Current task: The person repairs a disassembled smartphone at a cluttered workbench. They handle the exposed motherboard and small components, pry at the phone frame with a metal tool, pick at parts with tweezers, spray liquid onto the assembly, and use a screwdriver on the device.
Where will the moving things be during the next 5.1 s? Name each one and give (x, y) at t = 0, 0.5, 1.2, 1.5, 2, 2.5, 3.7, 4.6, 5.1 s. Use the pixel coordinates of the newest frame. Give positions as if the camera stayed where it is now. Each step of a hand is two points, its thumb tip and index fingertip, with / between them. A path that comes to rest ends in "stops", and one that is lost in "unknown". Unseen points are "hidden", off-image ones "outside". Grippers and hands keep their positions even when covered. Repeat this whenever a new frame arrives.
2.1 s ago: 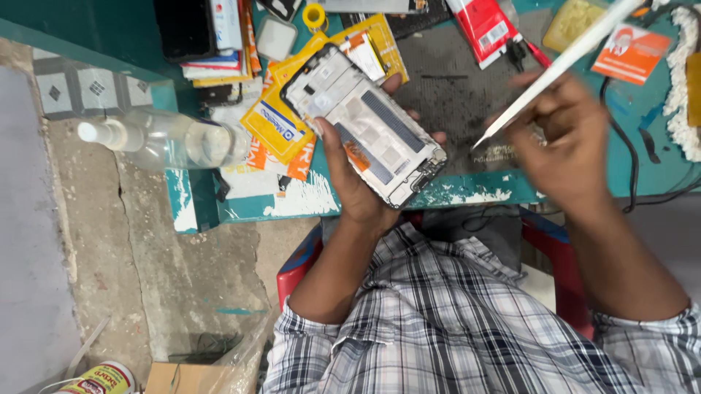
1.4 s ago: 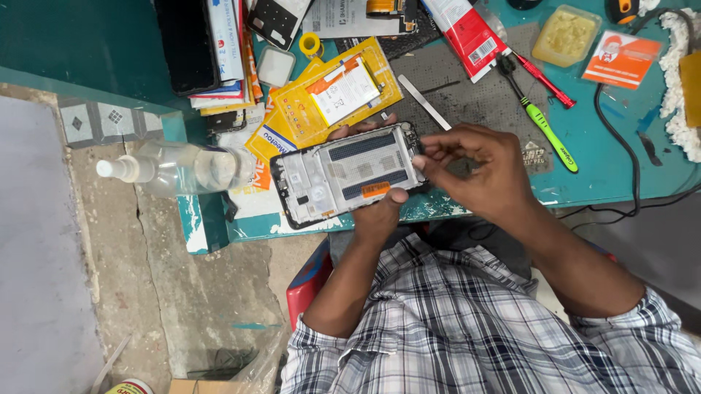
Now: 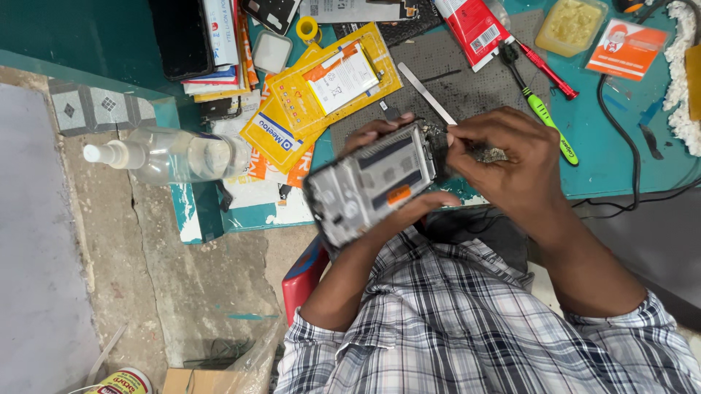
disassembled smartphone frame: (370, 183) (347, 185) (403, 117) (403, 111) stops
small black circuit board: (437, 142) (466, 126) (491, 111) (491, 116) (490, 135) (461, 162) (442, 158) (436, 141) (440, 152)
left hand: (454, 217)/(408, 129) (439, 196)/(357, 129) (401, 118)/(342, 82) (408, 119)/(356, 72) (410, 128)/(372, 83) (441, 168)/(437, 154) (435, 167)/(428, 155) (431, 156)/(426, 142) (438, 160)/(431, 150)
right hand: (452, 143)/(455, 127) (480, 135)/(480, 118) (516, 124)/(509, 117) (517, 126)/(511, 120) (510, 136)/(503, 134) (490, 162)/(486, 152) (463, 172)/(460, 154) (453, 159)/(449, 141) (455, 169)/(454, 152)

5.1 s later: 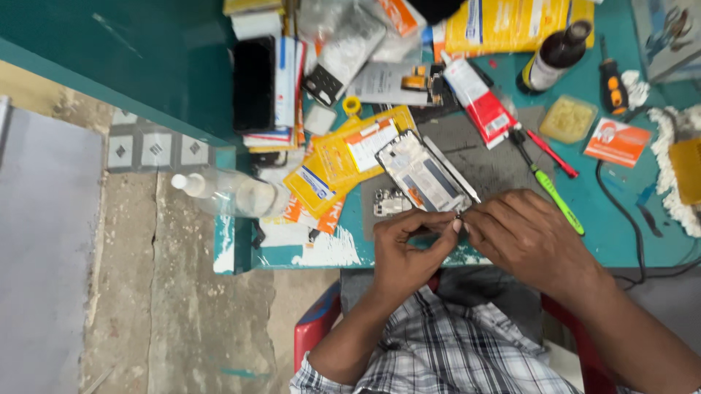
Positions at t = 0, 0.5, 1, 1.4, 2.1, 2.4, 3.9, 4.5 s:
small black circuit board: (459, 217) (463, 211) (456, 212) (433, 206) (432, 207) (430, 204) (257, 271) (276, 256)
clear spray bottle: (230, 193) (230, 193) (230, 193) (230, 193) (230, 193) (230, 193) (221, 200) (351, 181)
left hand: (457, 224)/(451, 214) (460, 218)/(457, 206) (445, 218)/(438, 212) (422, 211)/(420, 200) (419, 210)/(419, 200) (422, 209)/(421, 200) (245, 288)/(236, 263) (270, 269)/(256, 240)
right hand: (472, 233)/(471, 217) (472, 222)/(479, 209) (469, 204)/(479, 202) (492, 186)/(501, 184) (503, 171)/(513, 179) (504, 181)/(496, 184) (223, 230)/(180, 178) (316, 211)/(347, 139)

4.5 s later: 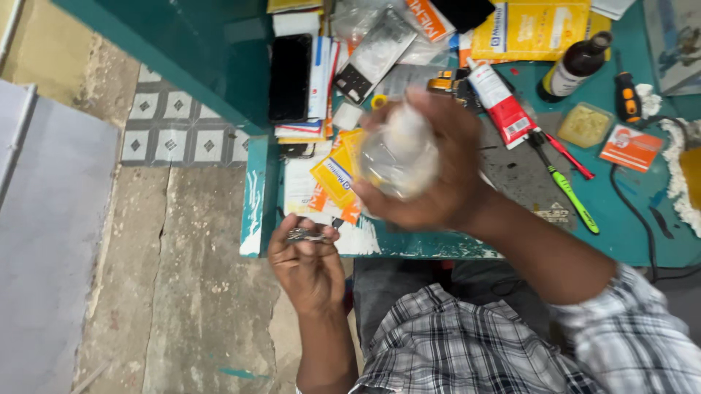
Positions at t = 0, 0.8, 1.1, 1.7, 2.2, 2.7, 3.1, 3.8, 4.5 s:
small black circuit board: (309, 235) (457, 217) (459, 217) (452, 188) (462, 189) (465, 191) (466, 192) (454, 190) (451, 194)
clear spray bottle: (399, 156) (518, 248) (520, 248) (517, 231) (515, 225) (517, 228) (521, 230) (494, 229) (500, 234)
left hand: (303, 246)/(290, 219) (459, 234)/(447, 205) (464, 234)/(453, 206) (444, 196)/(441, 184) (452, 197)/(450, 184) (455, 198)/(452, 183) (453, 200)/(451, 187) (447, 197)/(440, 197) (441, 199)/(436, 197)
right hand: (362, 185)/(417, 105) (495, 264)/(502, 217) (497, 263)/(502, 217) (494, 242)/(501, 192) (492, 243)/(497, 187) (496, 248)/(498, 187) (499, 248)/(509, 188) (477, 242)/(474, 188) (484, 252)/(476, 198)

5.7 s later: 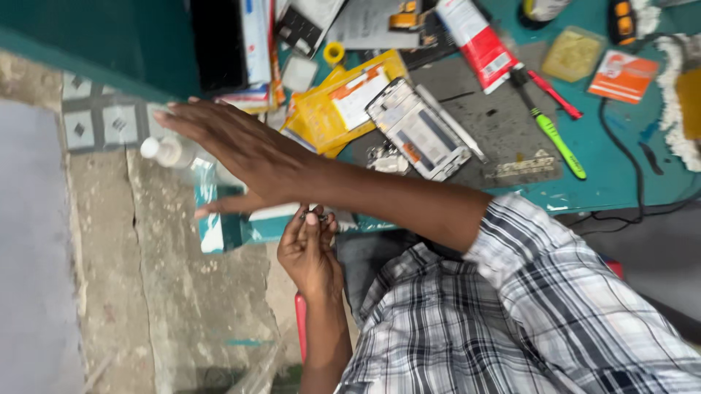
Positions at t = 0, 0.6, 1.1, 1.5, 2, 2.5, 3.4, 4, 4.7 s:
small black circuit board: (318, 216) (413, 156) (422, 159) (428, 158) (456, 178) (436, 159) (440, 169) (429, 158) (418, 156)
green and black toothbrush: (548, 126) (561, 114) (477, 180) (482, 168) (515, 169) (501, 182) (485, 179) stops
left hand: (312, 220)/(308, 211) (417, 170)/(407, 140) (428, 175)/(416, 146) (429, 175)/(419, 149) (448, 187)/(436, 151) (436, 174)/(432, 161) (437, 182)/(427, 167) (429, 174)/(422, 158) (423, 173)/(415, 156)
right hand: (201, 214)/(167, 122) (567, 135)/(565, 114) (481, 188)/(472, 164) (486, 180)/(473, 157) (469, 182)/(475, 159) (500, 175)/(475, 174) (473, 180)/(477, 175) (477, 193)/(463, 159) (474, 195)/(460, 160)

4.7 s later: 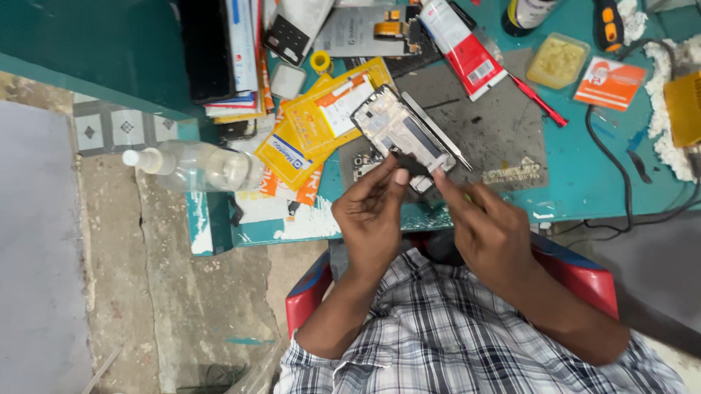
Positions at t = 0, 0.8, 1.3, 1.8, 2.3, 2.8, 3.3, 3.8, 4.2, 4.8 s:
small black circuit board: (400, 163) (417, 170) (433, 180) (434, 179) (428, 176) (420, 164) (405, 161) (403, 156) (449, 196) (447, 194)
green and black toothbrush: (460, 193) (467, 186) (504, 185) (496, 192) (485, 201) (479, 193) (471, 195) (492, 170) (503, 192) (510, 187)
left hand: (404, 180)/(397, 163) (413, 183)/(408, 165) (419, 186)/(427, 164) (431, 191)/(427, 167) (427, 192)/(421, 172) (421, 178)/(419, 157) (407, 175)/(401, 154) (400, 169)/(395, 147) (439, 205)/(447, 182) (442, 208)/(449, 180)
right hand: (454, 203)/(437, 169) (454, 197)/(438, 165) (456, 190)/(472, 151) (450, 187)/(456, 165) (466, 192)/(476, 195) (463, 188)/(475, 188) (454, 188)/(464, 188) (487, 179)/(483, 158) (453, 201)/(488, 202) (444, 204)/(492, 199)

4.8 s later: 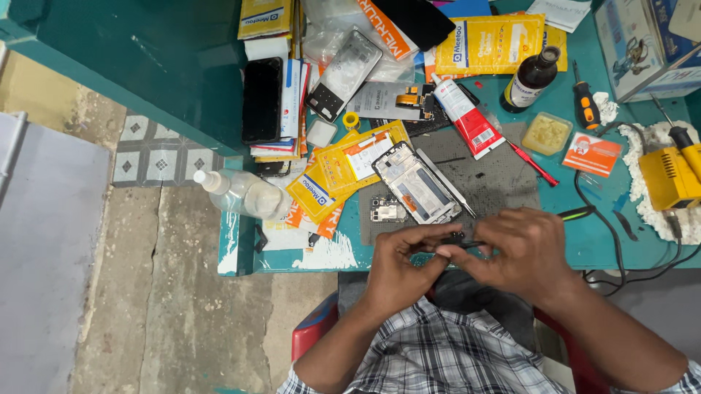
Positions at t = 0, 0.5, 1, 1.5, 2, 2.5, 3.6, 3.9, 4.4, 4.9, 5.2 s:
small black circuit board: (453, 238) (456, 237) (458, 244) (449, 234) (457, 238) (447, 233) (427, 241) (432, 255) (431, 239) (433, 241) (422, 225)
green and black toothbrush: (509, 233) (531, 210) (518, 228) (535, 214) (527, 221) (535, 208) hidden hidden hidden hidden hidden
left hand: (449, 250)/(456, 225) (451, 256)/(454, 224) (453, 260)/(456, 230) (448, 255)/(448, 225) (451, 257)/(452, 226) (446, 252)/(445, 222) (425, 253)/(425, 228) (427, 267)/(428, 244) (428, 250)/(430, 230) (428, 252)/(430, 232) (421, 242)/(414, 217)
right hand: (451, 245)/(494, 244) (451, 245)/(506, 242) (449, 258)/(498, 250) (455, 244)/(502, 241) (452, 245)/(504, 239) (452, 240)/(505, 235) (457, 195)/(517, 173) (487, 192)/(534, 174) unknown

